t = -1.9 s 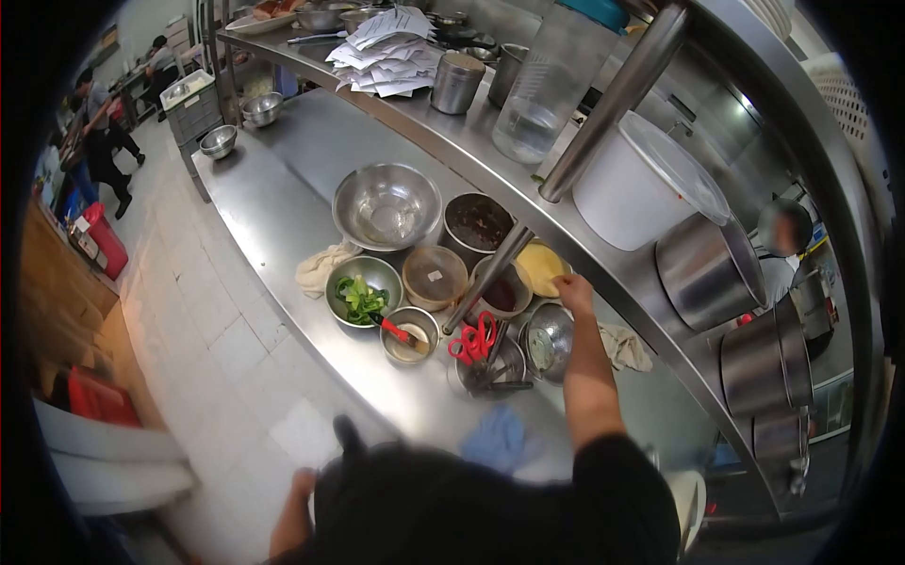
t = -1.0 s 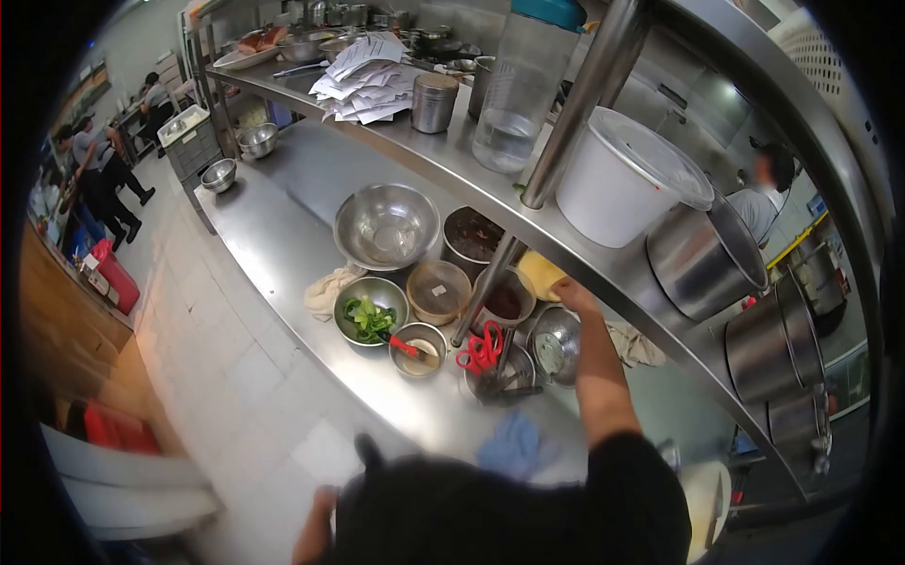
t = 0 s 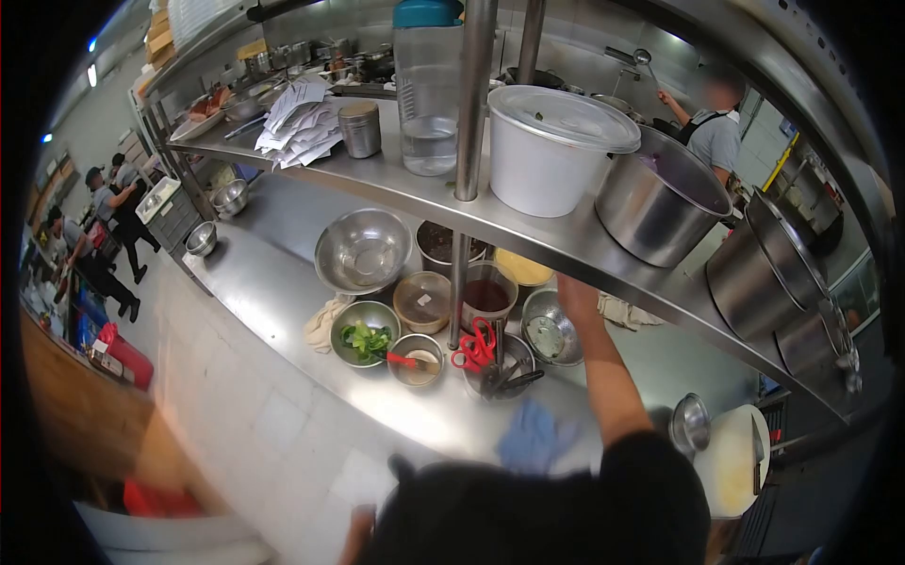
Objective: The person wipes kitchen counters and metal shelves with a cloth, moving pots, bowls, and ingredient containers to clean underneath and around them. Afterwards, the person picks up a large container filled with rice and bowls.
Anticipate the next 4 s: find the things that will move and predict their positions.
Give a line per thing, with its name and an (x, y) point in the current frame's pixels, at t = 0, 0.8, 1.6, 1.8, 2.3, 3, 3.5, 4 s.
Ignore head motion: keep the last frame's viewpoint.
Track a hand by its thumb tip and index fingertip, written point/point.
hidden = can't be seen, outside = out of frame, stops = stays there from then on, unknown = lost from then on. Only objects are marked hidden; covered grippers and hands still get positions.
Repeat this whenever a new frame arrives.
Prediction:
blue cloth: (533, 436) (533, 436) (510, 457) (620, 488) (599, 446) (675, 465) stops
small steel bowl: (693, 422) (693, 422) (693, 422) (693, 422) (693, 422) (650, 437) (649, 436) (713, 415)
stack of steel bowls: (683, 428) (683, 428) (683, 428) (683, 428) (683, 428) (652, 441) (650, 430) (648, 445)
left hand: (380, 507)/(373, 505) (387, 513)/(387, 518) outside/(398, 564) outside (588, 466)/(584, 455) (635, 442)/(628, 431) (625, 442)/(625, 432) (631, 435)/(622, 429)
right hand: (560, 274)/(561, 267) (539, 374)/(542, 367) (522, 493)/(511, 472) (628, 518)/(629, 500) (591, 478)/(596, 454) (694, 465)/(691, 459) (688, 442)/(689, 444) (734, 435)/(735, 435)

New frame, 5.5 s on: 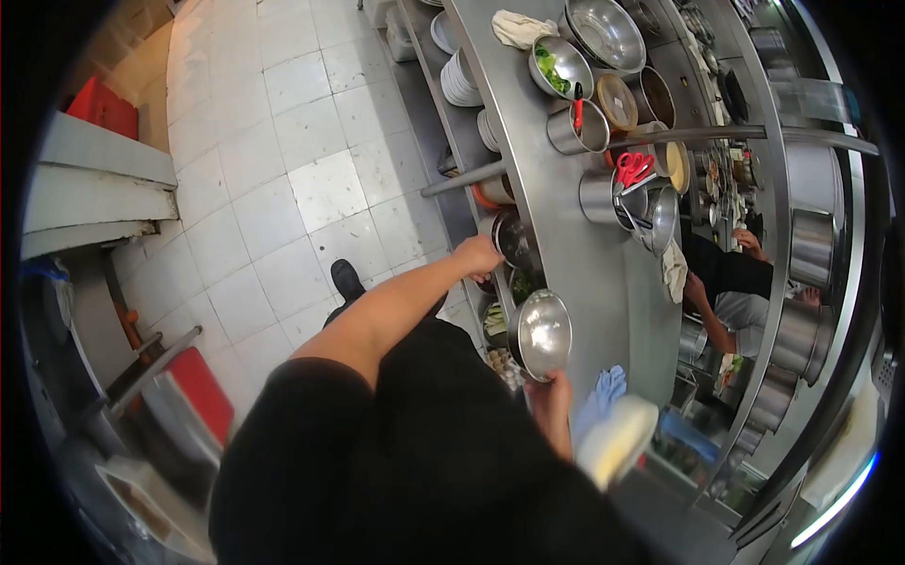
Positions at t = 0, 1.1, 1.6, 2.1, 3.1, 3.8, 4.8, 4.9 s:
small steel bowl: (544, 335) outside outside outside hidden hidden hidden hidden
left hand: (500, 261)/(488, 264) (233, 265)/(233, 276) (235, 127)/(233, 136) outside outside outside stops
right hand: (550, 370)/(541, 363) outside/(394, 0) outside outside unknown

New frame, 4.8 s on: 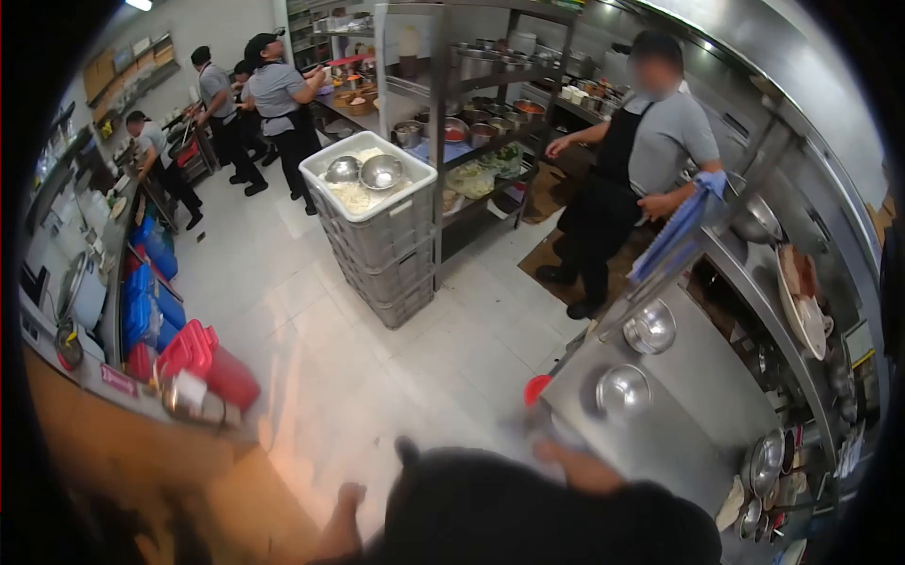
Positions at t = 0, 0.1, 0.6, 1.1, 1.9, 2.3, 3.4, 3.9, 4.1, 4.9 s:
off-white cloth: (731, 504) (731, 504) (731, 504) (730, 503) (701, 489) (692, 435) (503, 131) (426, 81) (421, 73) (410, 82)
left hand: (367, 487)/(364, 491) (374, 496)/(372, 501) (402, 472)/(397, 468) (488, 456)/(484, 448) (503, 458)/(496, 452) (443, 492)/(436, 486) (425, 279)/(423, 283) (413, 124)/(411, 123) (413, 60)/(408, 57) (422, 30)/(408, 23)
right hand: (535, 455)/(537, 457) (519, 444)/(514, 437) (663, 469)/(664, 456) (718, 509)/(731, 511) (722, 476)/(735, 475) (682, 431)/(696, 419) (522, 105)/(500, 100) (426, 81)/(423, 77) (418, 81)/(416, 78) (398, 73)/(388, 70)

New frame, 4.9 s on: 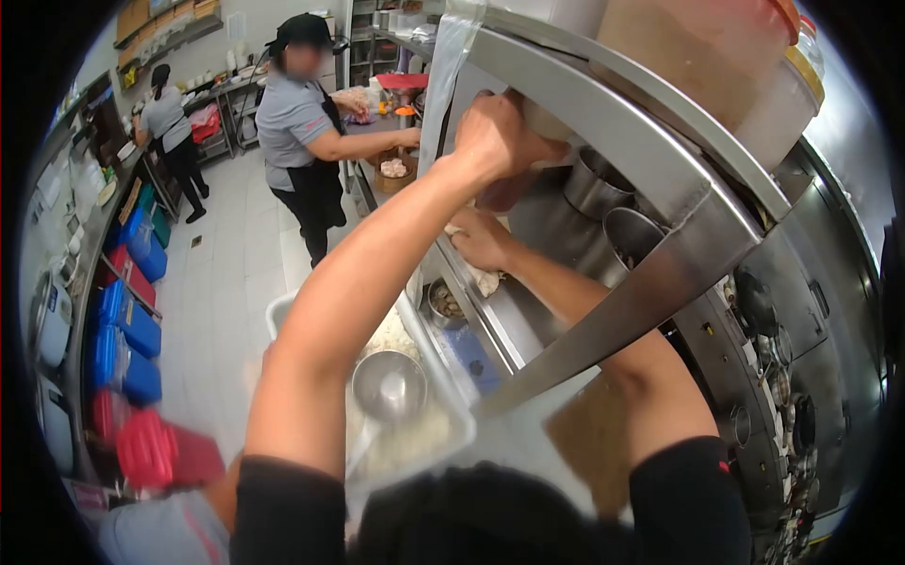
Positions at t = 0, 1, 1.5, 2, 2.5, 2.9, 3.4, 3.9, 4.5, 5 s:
off-white cloth: (481, 260) (591, 223) (501, 230) (548, 247) (520, 258) (532, 277) (542, 290) (533, 224) (520, 210) (503, 194)
squeeze bottle of dark sauce: (526, 155) (502, 195) (520, 150) (494, 206) (495, 220) (513, 236) (536, 208) (509, 167) (494, 204) (498, 194)
left hand: (557, 152)/(522, 100) (543, 139)/(499, 120) (534, 152)/(504, 135) (519, 148)/(499, 129) (528, 155)/(501, 147) (534, 168)/(507, 164) (549, 223)/(517, 159) (539, 173)/(508, 101) (537, 176)/(496, 124) (528, 144)/(491, 127)
right hand: (460, 233)/(439, 211) (576, 193)/(584, 144) (488, 174)/(526, 140) (537, 188)/(537, 157) (523, 166)/(496, 176) (525, 174)/(502, 184) (504, 272)/(500, 246) (482, 236)/(480, 201) (539, 356)/(530, 355) (479, 178)/(521, 149)

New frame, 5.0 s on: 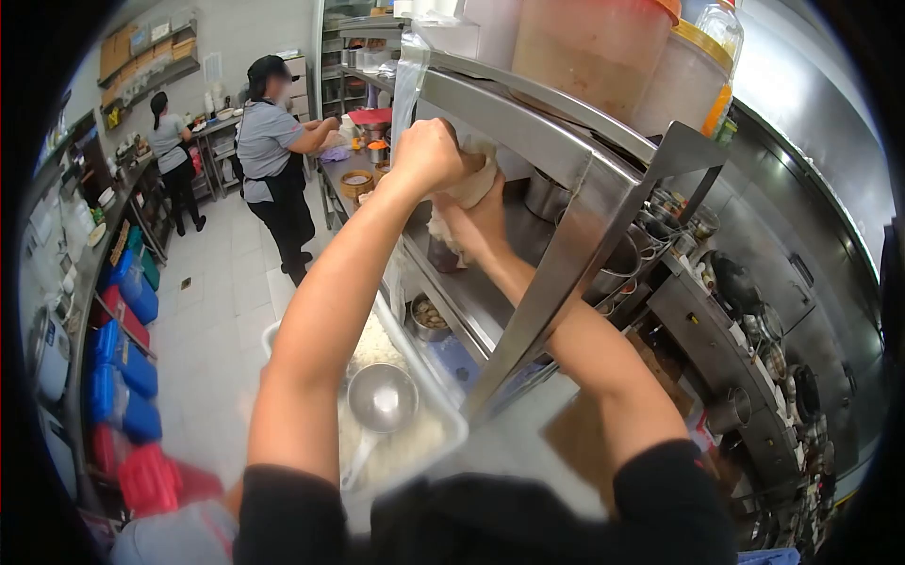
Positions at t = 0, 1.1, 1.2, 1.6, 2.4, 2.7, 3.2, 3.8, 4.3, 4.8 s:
off-white cloth: (460, 202) hidden hidden (526, 264) (576, 243) (580, 300) (669, 274) (574, 320) (692, 260) (567, 241)
large steel pot of mushrooms: (617, 260) (602, 258) (594, 257) (589, 189) (520, 214) (523, 208) (523, 208) (506, 214) (480, 202) (480, 202)
steel pot of dark red food: (547, 196) (547, 196) (547, 196) (547, 196) (547, 196) (547, 196) (547, 196) (547, 196) (571, 191) (571, 167)
left hand: (475, 158)/(445, 149) (573, 231)/(554, 226) (568, 231)/(555, 236) (561, 169)/(554, 175) (500, 200)/(495, 217) (469, 233)/(468, 237) (642, 254)/(644, 241) (539, 216)/(529, 214) (593, 182)/(573, 191) (566, 145)/(554, 153)
right hand: (438, 191)/(471, 163) (535, 352)/(512, 320) (517, 348)/(489, 311) (511, 261)/(510, 231) (576, 269)/(570, 256) (589, 299)/(583, 301) (668, 260)/(652, 263) (580, 324)/(552, 333) (650, 251)/(647, 243) (554, 250)/(552, 220)

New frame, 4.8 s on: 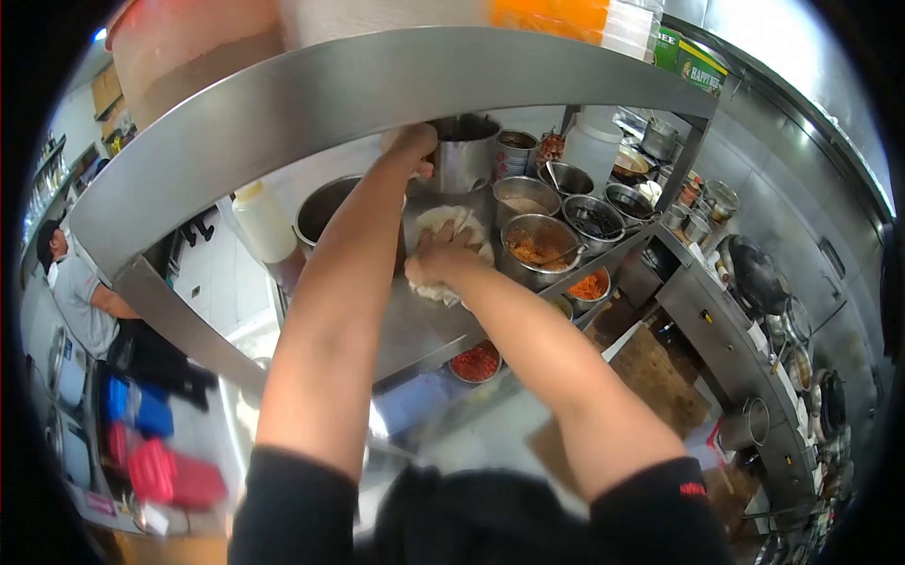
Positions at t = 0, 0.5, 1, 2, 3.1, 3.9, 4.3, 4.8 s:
off-white cloth: (448, 251) (455, 209) (470, 319) (506, 275) (518, 249) (620, 273) (592, 308) (561, 343)
steel pot of dark red food: (461, 153) (464, 153) (460, 198) (561, 229) stops
small steel pot of orange-brown food: (539, 250) (539, 250) (539, 250) (539, 250) (539, 250) (539, 250) (539, 250) (425, 296)
small steel pot of beige sauce: (525, 202) (525, 202) (525, 202) (538, 214) (521, 171) (512, 189) (541, 241) (554, 252)
left hand: (431, 128)/(423, 141) (433, 113)/(429, 116) (437, 184)/(433, 191) (515, 196)/(497, 198) (500, 151)/(481, 165) (483, 168)/(469, 182) (505, 199)/(474, 205) (382, 286)/(375, 309)
right hand: (421, 268)/(432, 226) (425, 212)/(446, 191) (455, 322)/(464, 314) (480, 306)/(468, 283) (493, 255)/(502, 224) (604, 230)/(600, 244) (605, 294)/(614, 270) (579, 327)/(569, 311)

